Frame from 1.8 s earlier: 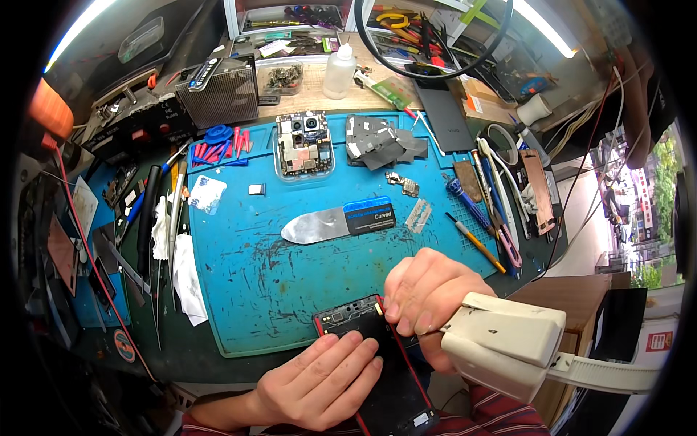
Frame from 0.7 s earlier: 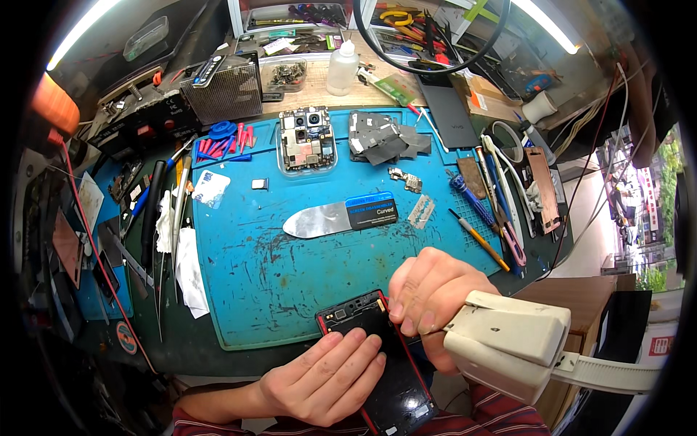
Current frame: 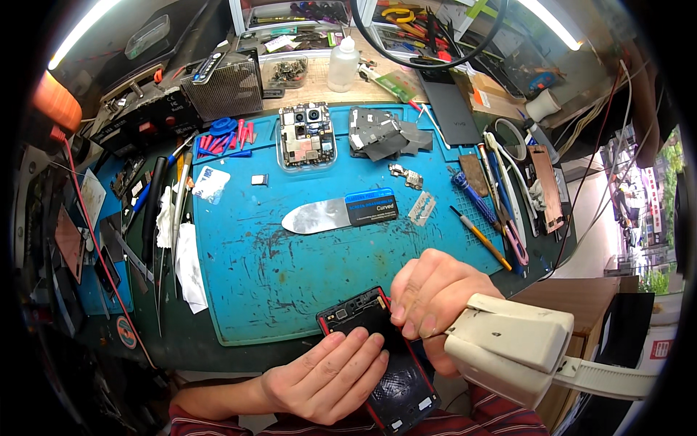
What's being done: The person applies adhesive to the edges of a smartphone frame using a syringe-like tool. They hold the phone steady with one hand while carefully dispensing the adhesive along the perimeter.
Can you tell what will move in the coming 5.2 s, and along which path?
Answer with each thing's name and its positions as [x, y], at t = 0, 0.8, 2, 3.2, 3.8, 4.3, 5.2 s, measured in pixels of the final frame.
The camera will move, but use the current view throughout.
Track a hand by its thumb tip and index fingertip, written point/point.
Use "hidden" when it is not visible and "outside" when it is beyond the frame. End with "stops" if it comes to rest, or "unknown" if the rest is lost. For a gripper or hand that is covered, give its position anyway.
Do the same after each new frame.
beige adhesive dispenser gun: [509, 349] [513, 350] hidden [517, 363] [518, 367] [519, 371] [520, 378]

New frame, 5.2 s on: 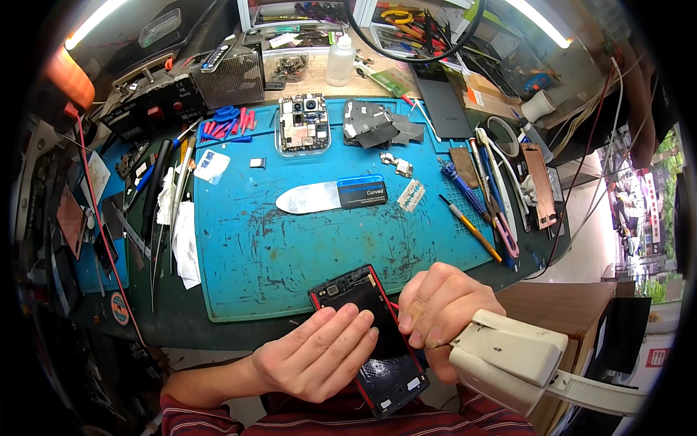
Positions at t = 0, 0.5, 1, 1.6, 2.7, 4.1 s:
beige adhesive dispenser gun: [507, 361] [510, 367] [511, 370] [512, 374] [514, 382] [519, 390]
right hand: [406, 372]/[428, 340] [414, 387]/[432, 347] [420, 395]/[433, 349] [416, 390]/[436, 355] [436, 408]/[440, 362] [429, 404]/[447, 372]

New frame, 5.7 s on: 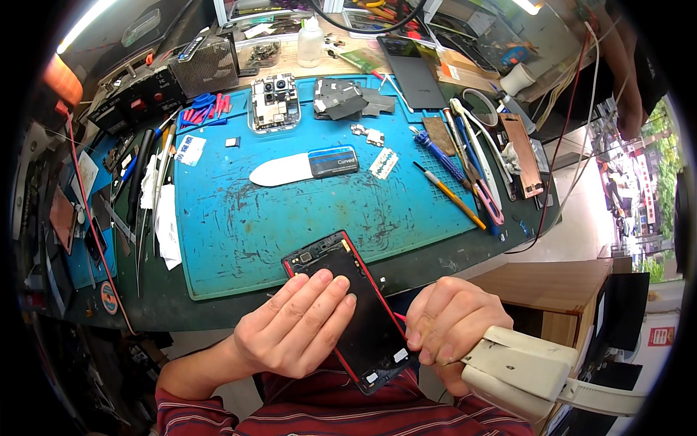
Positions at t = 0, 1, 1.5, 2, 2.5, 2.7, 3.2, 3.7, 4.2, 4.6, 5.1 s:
red and black smartphone frame: hidden [348, 311] [349, 310] [350, 309] [349, 309] [350, 308] [349, 306] [349, 306] [348, 305] [365, 286] [369, 273]
beige adhesive dispenser gun: [518, 372] [522, 382] [522, 386] [522, 390] [521, 393] [522, 394] [522, 396] [521, 395] [533, 373] [497, 334] [473, 307]
right hand: [429, 401]/[439, 356] [429, 401]/[445, 368] [439, 411]/[446, 369] [441, 414]/[449, 372] [441, 417]/[451, 376] [445, 419]/[451, 377] [445, 422]/[453, 381] [433, 387]/[455, 381] [463, 372]/[463, 360] [458, 380]/[435, 319] [436, 348]/[429, 291]

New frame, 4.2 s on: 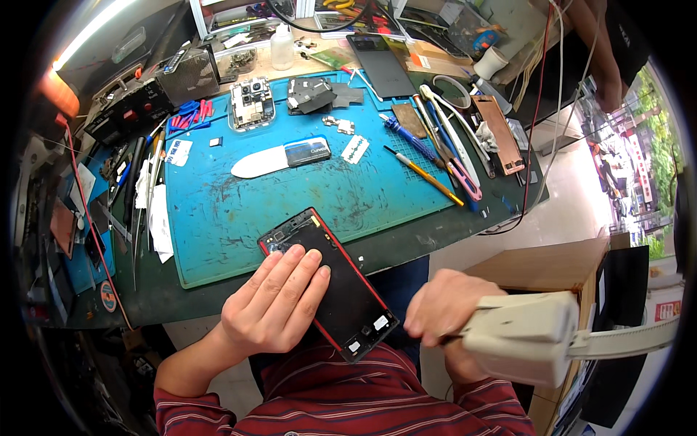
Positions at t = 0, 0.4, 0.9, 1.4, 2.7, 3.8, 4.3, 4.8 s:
red and black smartphone frame: [329, 284] [343, 264] [350, 254] [353, 234] [247, 287] [246, 305] [249, 307] [244, 298]
beige adhesive dispenser gun: [521, 338] [484, 307] [459, 282] [483, 288] [548, 275] [420, 221] [416, 211] [414, 191]
left hand: [310, 283]/[317, 268] [319, 270]/[327, 253] [325, 311]/[340, 219] [230, 198]/[267, 134] [288, 339]/[233, 230] [276, 354]/[282, 274] [295, 357]/[294, 281] [276, 347]/[276, 266]
right hand: [443, 340]/[442, 328] [448, 358]/[419, 296] [425, 327]/[412, 270] [434, 316]/[428, 278] [470, 303]/[488, 236] [327, 245]/[329, 222] [329, 230]/[334, 217] [335, 219]/[338, 205]

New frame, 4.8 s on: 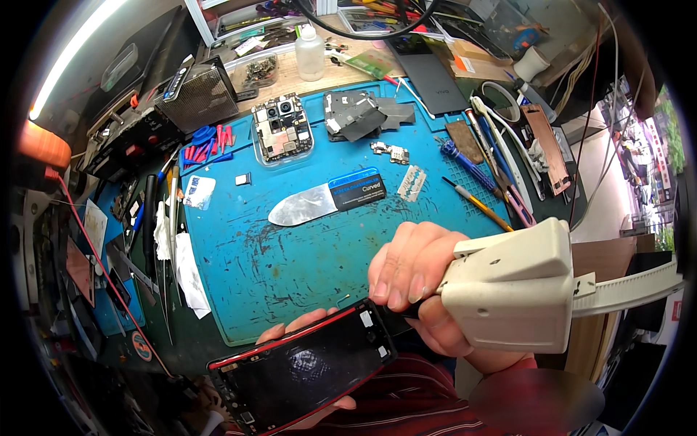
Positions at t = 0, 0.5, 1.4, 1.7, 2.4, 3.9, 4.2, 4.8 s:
red and black smartphone frame: [303, 370] [303, 370] [312, 379] [313, 383] [323, 385] hidden hidden [323, 385]
beige adhesive dispenser gun: [509, 288] [510, 298] [504, 325] [504, 331] [507, 335] [516, 339] stops
left hand: [344, 418]/[331, 326] [343, 419]/[329, 328] [371, 416]/[343, 327] [374, 418]/[334, 325] [396, 423]/[338, 329] unknown
right hand: [422, 322]/[419, 293] [423, 328]/[419, 302] [396, 345]/[410, 325] [397, 350]/[411, 326] [397, 341]/[415, 332] [413, 345]/[431, 335] [417, 347]/[434, 336] [417, 349]/[435, 339]

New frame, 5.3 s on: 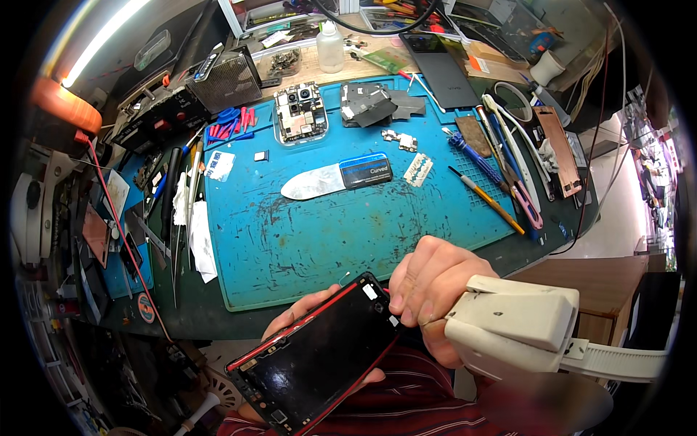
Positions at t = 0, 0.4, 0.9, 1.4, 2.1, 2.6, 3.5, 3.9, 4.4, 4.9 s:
beige adhesive dispenser gun: [511, 328] [513, 331] [513, 332] [515, 335] [519, 342] [520, 343] [524, 350] [527, 352] [529, 355] [531, 358]
left hand: [371, 394]/[341, 297] [380, 403]/[343, 301] [389, 387]/[364, 310] [390, 388]/[361, 307] [390, 384]/[372, 315] unknown

